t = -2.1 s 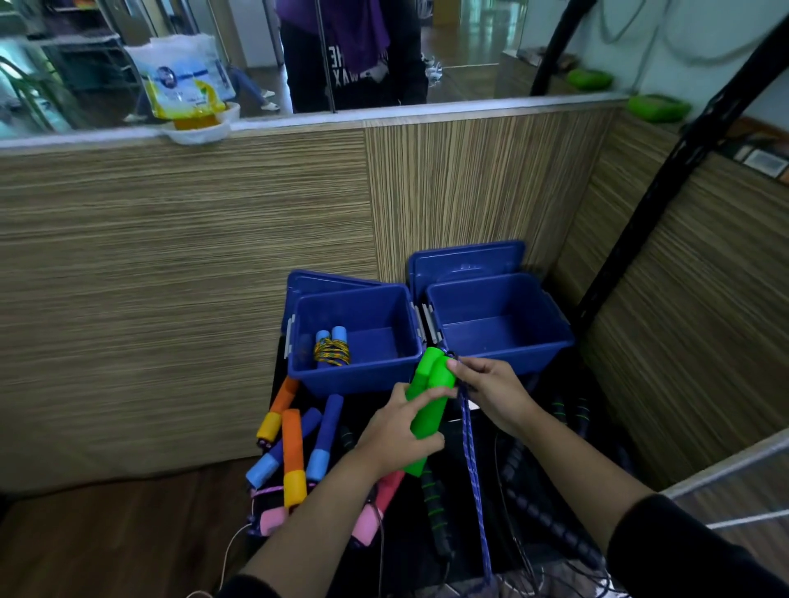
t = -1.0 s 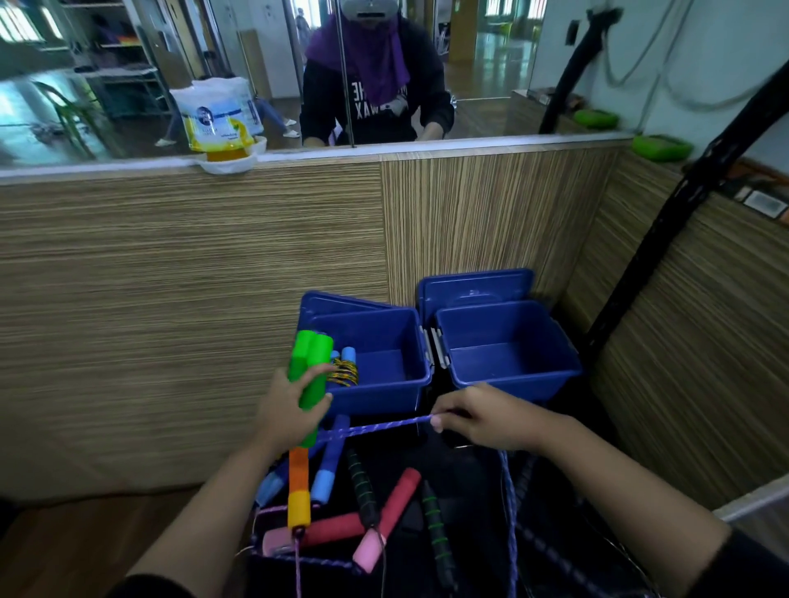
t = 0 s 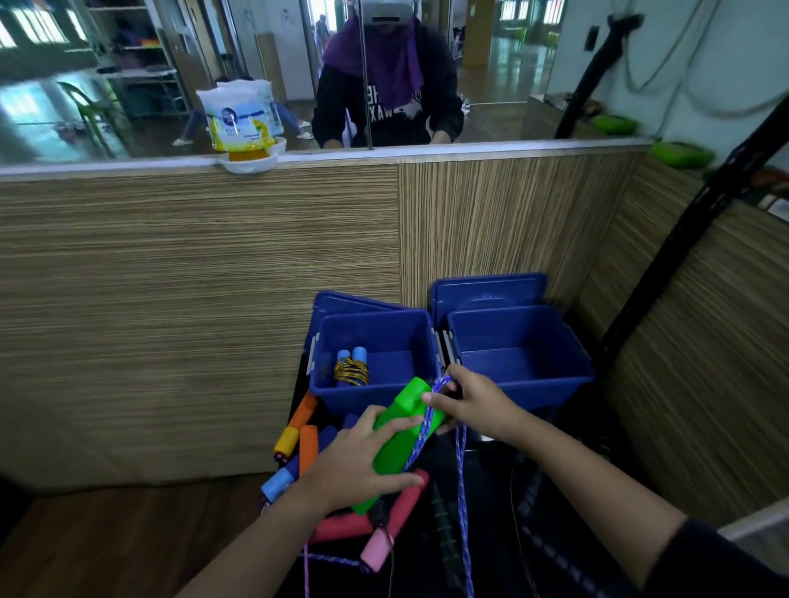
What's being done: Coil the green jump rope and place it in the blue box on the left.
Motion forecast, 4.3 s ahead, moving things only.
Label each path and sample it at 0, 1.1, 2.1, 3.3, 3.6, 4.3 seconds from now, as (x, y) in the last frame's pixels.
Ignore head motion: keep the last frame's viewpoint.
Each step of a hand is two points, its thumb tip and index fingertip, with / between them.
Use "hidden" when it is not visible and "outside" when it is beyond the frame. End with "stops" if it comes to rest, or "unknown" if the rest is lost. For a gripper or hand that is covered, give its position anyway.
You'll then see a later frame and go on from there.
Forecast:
green-handled jump rope: (399, 439) (405, 434) (380, 405) (337, 396) (413, 438) (415, 458)
left hand: (423, 476)/(428, 421) (422, 457)/(414, 414) (404, 416)/(385, 368) (353, 384)/(333, 361) (408, 441)/(406, 409) (431, 485)/(429, 443)
right hand: (425, 394)/(452, 392) (410, 387)/(422, 391) (403, 419)/(409, 441) (389, 455)/(396, 465) (413, 394)/(412, 401) (408, 421)/(411, 416)

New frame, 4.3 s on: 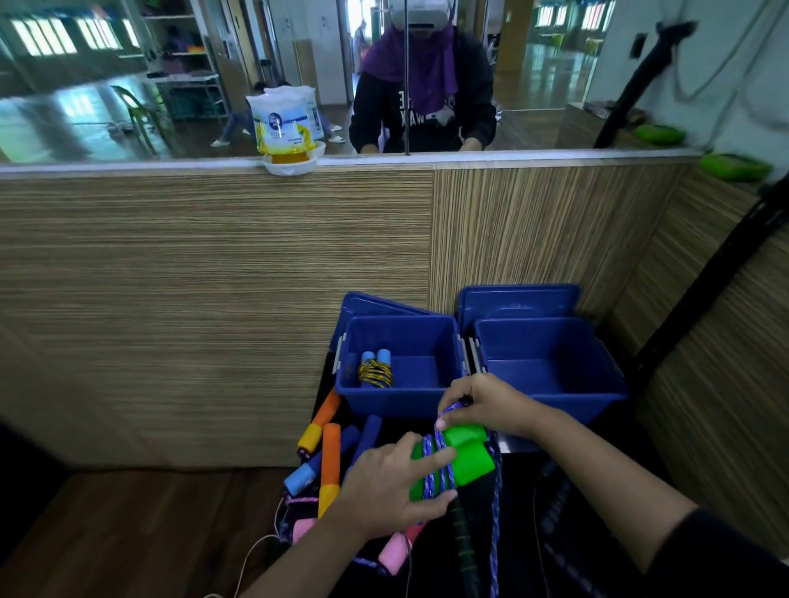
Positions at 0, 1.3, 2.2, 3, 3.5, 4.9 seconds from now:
green-handled jump rope: (440, 464) (432, 485) (405, 495) (366, 419) (398, 468) (418, 477)
left hand: (457, 492)/(455, 450) (442, 506)/(455, 451) (412, 512)/(410, 471) (377, 428)/(361, 394) (411, 488)/(407, 444) (445, 512)/(416, 441)
right hand: (434, 426)/(437, 422) (444, 454)/(442, 445) (418, 441)/(421, 441) (410, 481)/(411, 496) (443, 469)/(436, 461) (432, 410)/(432, 419)

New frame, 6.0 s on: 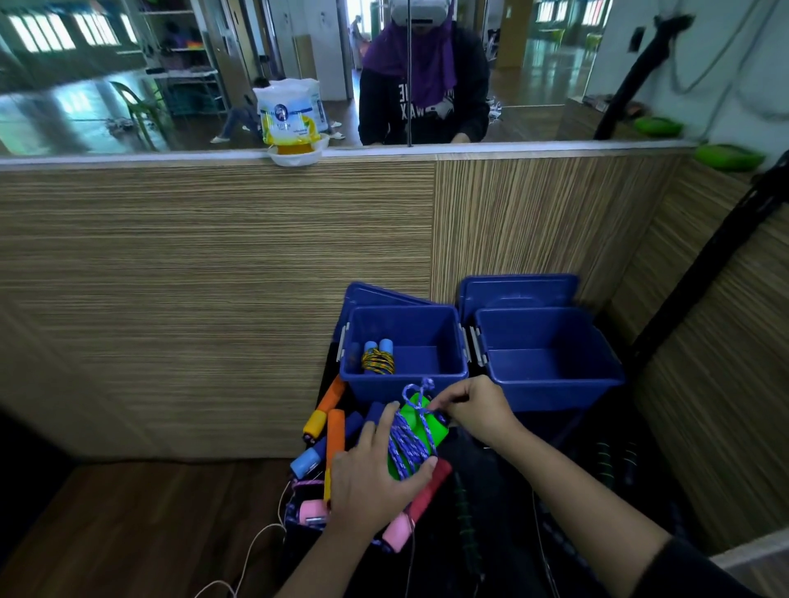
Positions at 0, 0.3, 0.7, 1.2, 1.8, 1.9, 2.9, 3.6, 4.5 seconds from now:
green-handled jump rope: (411, 441) (410, 440) (421, 459) (433, 479) (392, 427) (390, 423) (425, 470) (412, 459) (410, 443)
left hand: (435, 457)/(392, 397) (435, 456)/(385, 402) (442, 489)/(414, 423) (447, 511)/(451, 437) (404, 417)/(383, 389) (404, 415)/(387, 394) (444, 499)/(429, 453) (419, 481)/(419, 416) (427, 460)/(399, 411)
right hand: (449, 404)/(430, 408) (435, 396)/(431, 410) (435, 416)/(435, 409) (430, 416)/(432, 408) (417, 435)/(418, 425) (417, 430)/(415, 417) (413, 425)/(431, 419) (446, 390)/(445, 396) (444, 407)/(443, 401)

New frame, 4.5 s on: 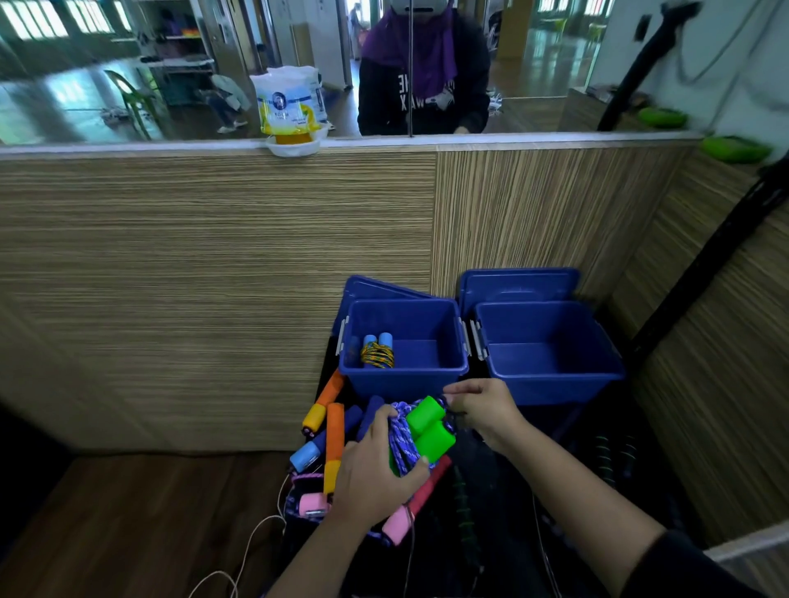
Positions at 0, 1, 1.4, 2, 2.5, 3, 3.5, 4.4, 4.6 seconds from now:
green-handled jump rope: (411, 438) (405, 419) (417, 416) (425, 428) (407, 408) (385, 389) (413, 365) (408, 353) (407, 352)
left hand: (428, 455)/(399, 405) (426, 437)/(391, 402) (443, 440)/(398, 396) (413, 382)/(412, 379) (401, 395)/(386, 367) (371, 372)/(371, 356) (403, 353)/(392, 336) (387, 356)/(379, 349) (385, 355)/(378, 351)
right hand: (444, 401)/(444, 395) (444, 389)/(431, 387) (425, 393)/(433, 398) (419, 398)/(432, 360) (413, 388)/(410, 385) (384, 458)/(402, 368) (403, 423)/(432, 345) (397, 372)/(422, 350) (405, 369)/(417, 356)

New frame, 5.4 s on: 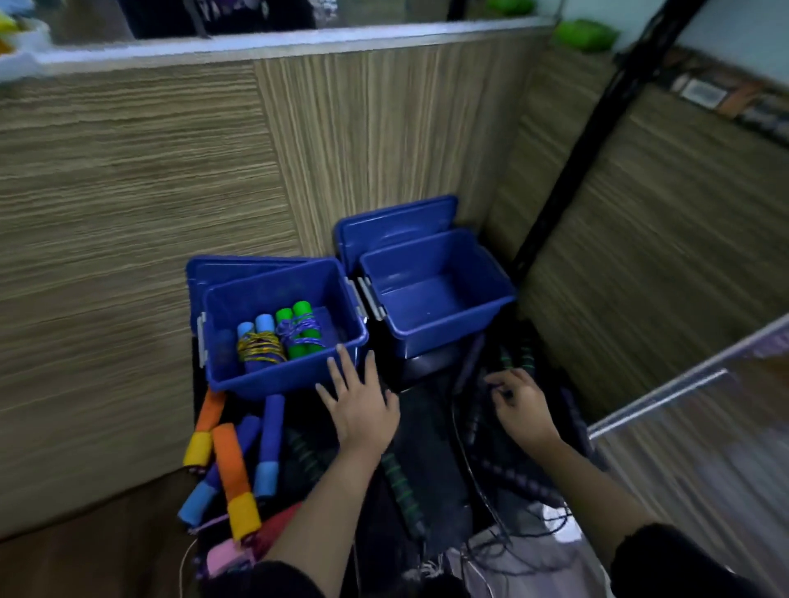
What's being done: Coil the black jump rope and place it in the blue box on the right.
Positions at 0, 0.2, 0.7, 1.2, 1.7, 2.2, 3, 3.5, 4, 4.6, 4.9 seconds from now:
black jump rope: (470, 364) (470, 364) (476, 360) (472, 363) (443, 392) (441, 404) (506, 436) (511, 440) (533, 449) (544, 460) (524, 431)
left hand: (388, 392)/(365, 352) (415, 417)/(398, 388) (469, 389)/(465, 366) (455, 388)/(456, 370) (440, 420)/(424, 405) (440, 420)/(435, 378) (523, 489)/(502, 438) (546, 501)/(501, 433) (559, 478)/(529, 405) (565, 492)/(579, 453) (537, 445)/(557, 441)
right hand: (503, 396)/(487, 386) (527, 418)/(511, 409) (515, 438)/(505, 429) (520, 496)/(508, 460) (557, 434)/(565, 416) (577, 433)/(588, 411) (528, 466)/(527, 463) (523, 454)/(513, 447) (561, 462)/(534, 430) (574, 451)/(537, 403) (536, 377)/(528, 379)

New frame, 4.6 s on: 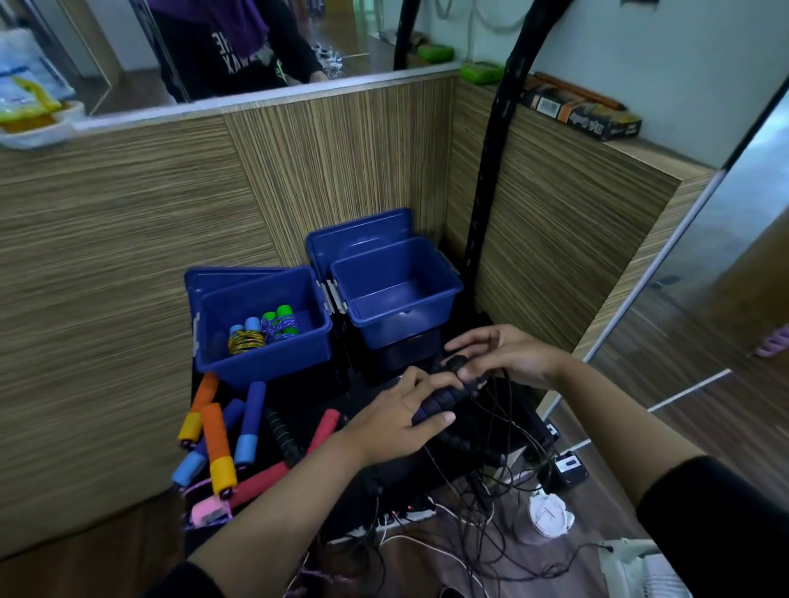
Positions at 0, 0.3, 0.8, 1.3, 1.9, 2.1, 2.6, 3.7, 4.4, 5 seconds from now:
black jump rope: (441, 395) (429, 375) (352, 334) (244, 314) (151, 270) (247, 288) (370, 376) (314, 322) (398, 398) (325, 305)
left hand: (453, 416)/(465, 385) (437, 384)/(452, 379) (342, 313)/(345, 303) (233, 298)/(229, 286) (176, 272)/(175, 261) (272, 301)/(275, 273) (352, 379)/(365, 346) (308, 328)/(297, 330) (402, 416)/(396, 362) (321, 310)/(312, 301)
right hand: (461, 383)/(444, 355) (433, 329)/(435, 335) (378, 355)/(377, 387) (405, 397)/(434, 416) (432, 314)/(451, 330) (428, 318)/(429, 321) (439, 304)/(438, 311) (375, 395)/(376, 412) (389, 354)/(381, 364) (404, 382)/(409, 395)

